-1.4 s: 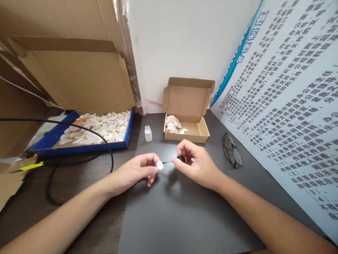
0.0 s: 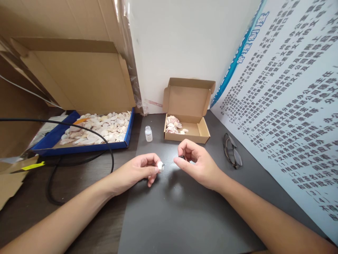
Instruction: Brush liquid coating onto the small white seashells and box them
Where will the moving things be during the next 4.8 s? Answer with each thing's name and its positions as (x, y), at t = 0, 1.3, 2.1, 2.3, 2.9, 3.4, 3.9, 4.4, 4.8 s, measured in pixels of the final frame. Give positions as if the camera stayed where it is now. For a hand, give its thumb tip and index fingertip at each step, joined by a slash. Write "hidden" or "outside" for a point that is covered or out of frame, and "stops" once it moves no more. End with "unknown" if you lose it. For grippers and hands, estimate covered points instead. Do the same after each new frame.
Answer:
right hand: (173, 161)/(182, 159) (173, 160)/(182, 158) (174, 159)/(182, 157) (173, 161)/(182, 158) (174, 160)/(182, 158) (176, 159)/(184, 160) (176, 156)/(182, 156) stops

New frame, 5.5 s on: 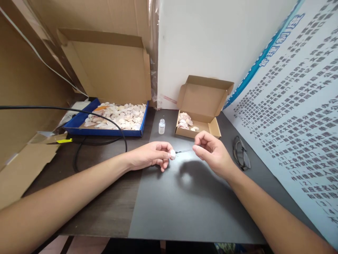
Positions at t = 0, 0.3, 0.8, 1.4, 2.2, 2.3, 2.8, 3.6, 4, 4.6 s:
left hand: (176, 157)/(173, 156) (176, 157)/(173, 156) (176, 154)/(173, 157) (176, 156)/(172, 156) (176, 156)/(170, 157) (176, 156)/(170, 158) (176, 157)/(170, 157) (176, 156)/(170, 157) (174, 155)/(171, 155) (173, 150)/(171, 154)

